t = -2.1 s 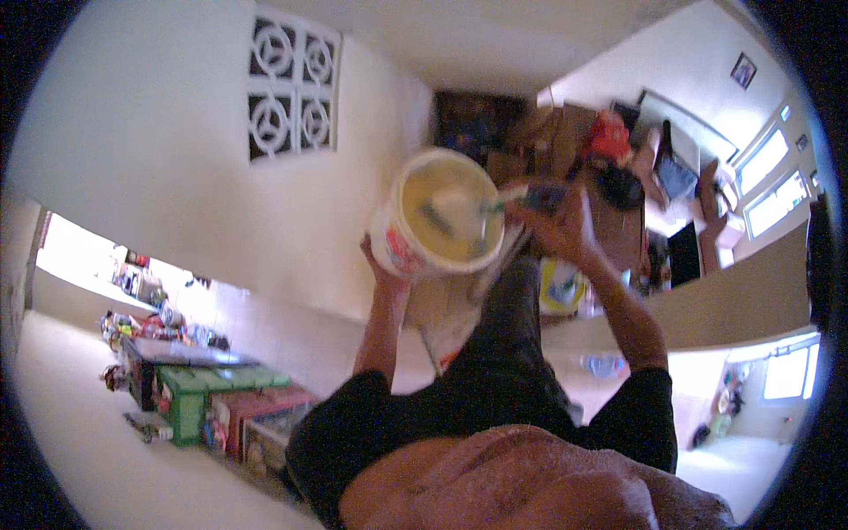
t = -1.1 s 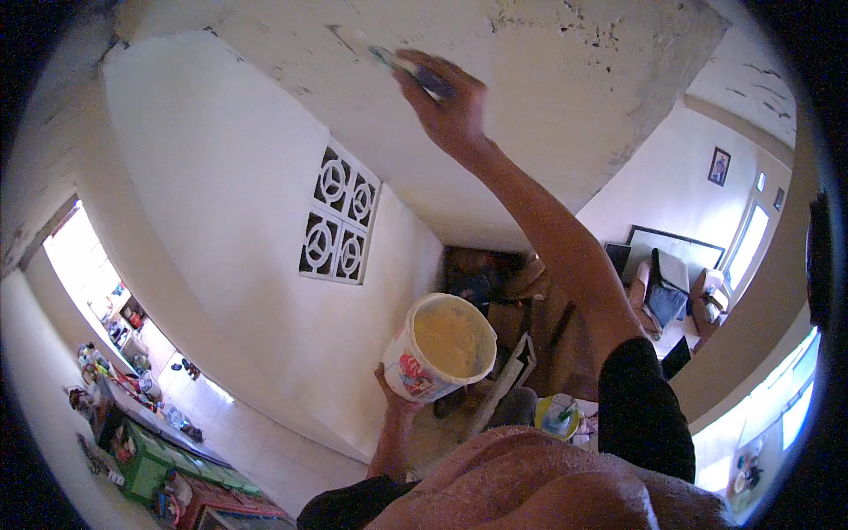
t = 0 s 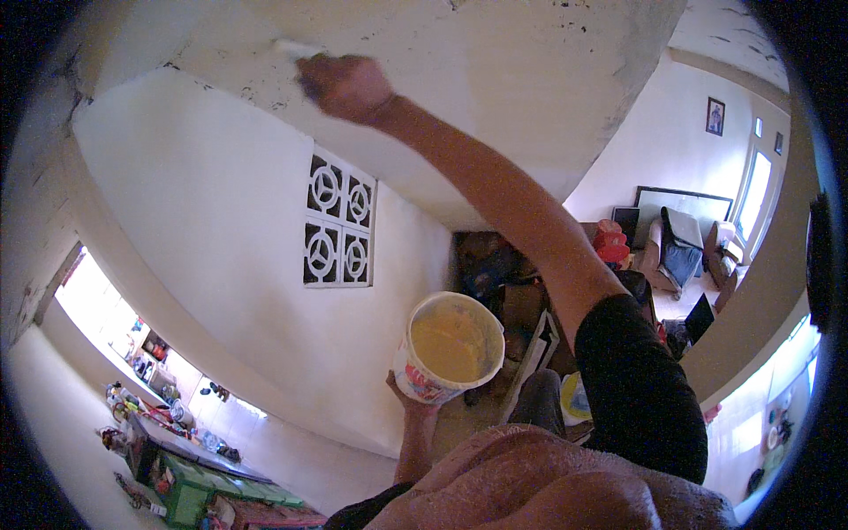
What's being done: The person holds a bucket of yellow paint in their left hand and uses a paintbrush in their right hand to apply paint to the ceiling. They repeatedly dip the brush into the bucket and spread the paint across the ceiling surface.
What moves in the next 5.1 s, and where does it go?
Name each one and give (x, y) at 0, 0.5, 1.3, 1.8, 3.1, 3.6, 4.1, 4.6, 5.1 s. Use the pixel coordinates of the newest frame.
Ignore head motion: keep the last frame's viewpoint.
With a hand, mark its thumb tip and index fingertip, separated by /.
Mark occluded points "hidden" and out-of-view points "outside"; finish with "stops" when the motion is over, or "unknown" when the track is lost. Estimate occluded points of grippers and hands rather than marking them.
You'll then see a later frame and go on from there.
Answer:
white paint bucket: (448, 347) (453, 348) (467, 353) (475, 356) (473, 347) (457, 356) (457, 352) (445, 360) (450, 361)
paintbrush with blue handle: (302, 58) (579, 126) (497, 338) (512, 330) (523, 312) (375, 108) (543, 38) (317, 98) (596, 66)
right hand: (308, 85)/(304, 70) (595, 144)/(603, 125) (493, 334)/(515, 337) (520, 336)/(519, 324) (537, 320)/(536, 304) (390, 127)/(391, 106) (527, 52)/(538, 37) (327, 120)/(324, 101) (591, 71)/(603, 64)

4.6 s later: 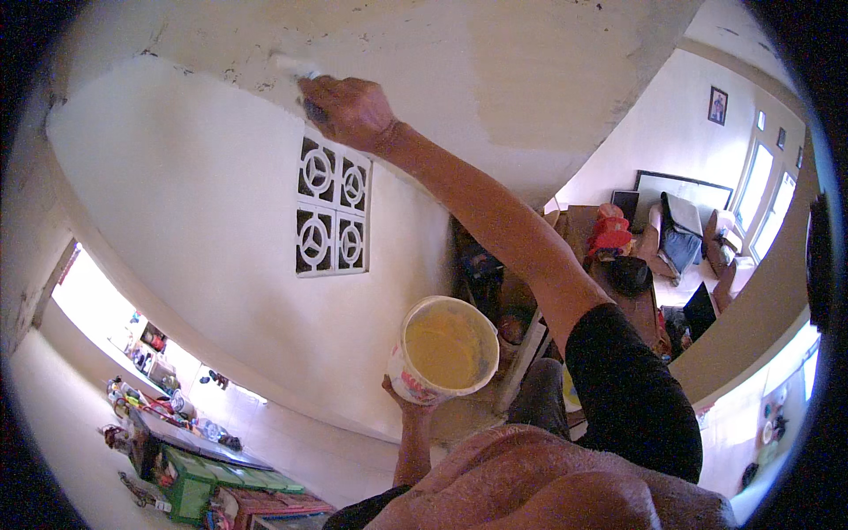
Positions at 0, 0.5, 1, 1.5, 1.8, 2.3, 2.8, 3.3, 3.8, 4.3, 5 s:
white paint bucket: (445, 350) (451, 350) (453, 346) (461, 344) (461, 335) (469, 331) (472, 335) (472, 333) (465, 327) (444, 345) (443, 346)
paintbrush with blue handle: (305, 77) (615, 46) (311, 74) (681, 81) (539, 268) (499, 316) (507, 304) (496, 307) (496, 326) (394, 113) (516, 60)
left hand: (385, 376)/(410, 353) (390, 375)/(415, 352) (390, 368)/(416, 346) (399, 362)/(424, 339) (393, 352)/(418, 329) (391, 345)/(420, 321) (399, 353)/(424, 329) (409, 344)/(435, 322) (404, 344)/(431, 322) (383, 373)/(409, 348) (380, 375)/(402, 351)
right hand: (316, 99)/(312, 79) (609, 50)/(623, 44) (320, 102)/(316, 79) (688, 115)/(696, 101) (568, 252)/(568, 248) (493, 309)/(517, 307) (509, 317)/(515, 303) (510, 314)/(508, 302) (512, 313)/(510, 312) (412, 133)/(413, 112) (506, 69)/(521, 56)

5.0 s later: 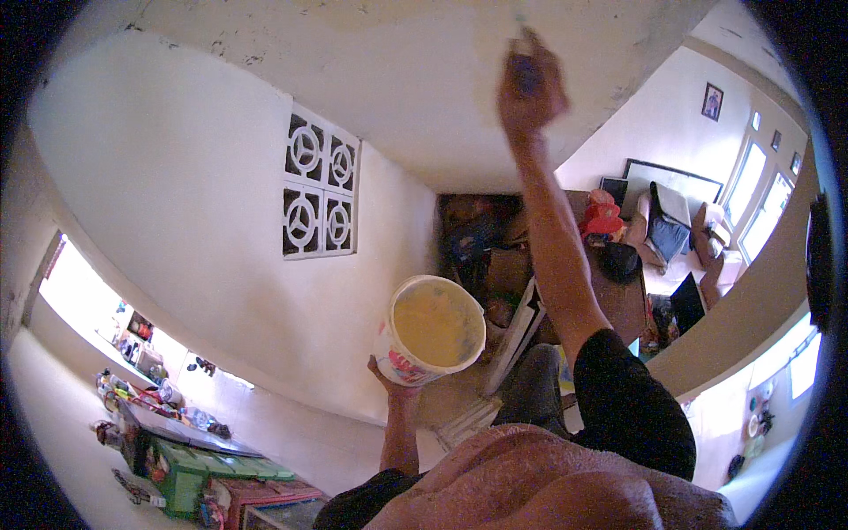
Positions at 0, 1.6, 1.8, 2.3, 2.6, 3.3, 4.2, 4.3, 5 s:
white paint bucket: (432, 330) (448, 329) (450, 333) (452, 337) (455, 336) (431, 339) (422, 346) stops
paintbrush with blue handle: (522, 37) (482, 307) (481, 313) (490, 318) (480, 319) (410, 140) (418, 61) (354, 63) (586, 127)
left hand: (368, 360)/(390, 335) (374, 351)/(393, 327) (382, 346)/(406, 324) (385, 353)/(408, 331) (388, 348)/(409, 327) (373, 366)/(399, 342) (369, 376)/(383, 351) stops
right hand: (511, 46)/(527, 34) (478, 302)/(499, 302) (477, 309)/(495, 305) (500, 324)/(500, 310) (493, 320)/(493, 313) (427, 162)/(430, 138) (410, 81)/(418, 66) (352, 93)/(355, 77) (589, 144)/(597, 133)

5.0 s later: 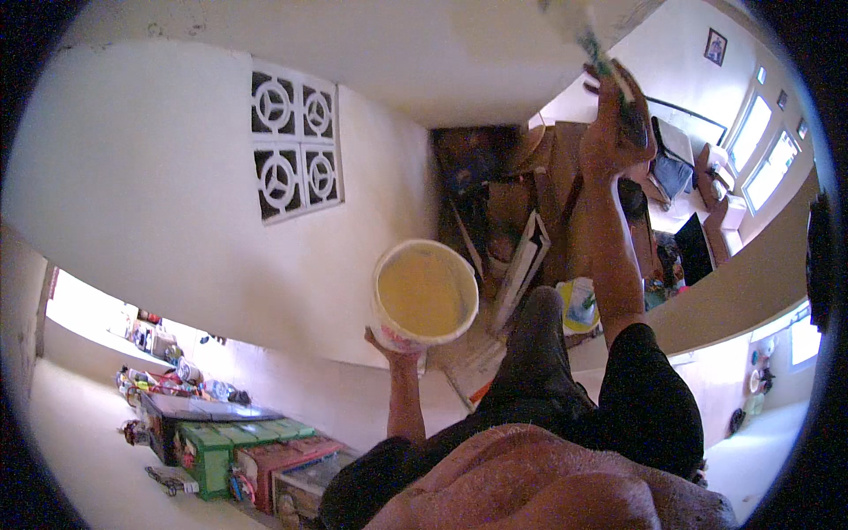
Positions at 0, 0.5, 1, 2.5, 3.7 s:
white paint bucket: (424, 295) (434, 279) (442, 266) (458, 264) (457, 274)
paintbrush with blue handle: (596, 56) (467, 249) (473, 242) (472, 248) (479, 247)
left hand: (366, 330)/(386, 302) (366, 310)/(389, 279) (373, 293)/(399, 261) (390, 282)/(420, 259) (387, 291)/(420, 272)
right hand: (600, 76)/(609, 64) (474, 246)/(483, 240) (470, 236)/(493, 232) (486, 246)/(484, 239) (514, 264)/(501, 246)

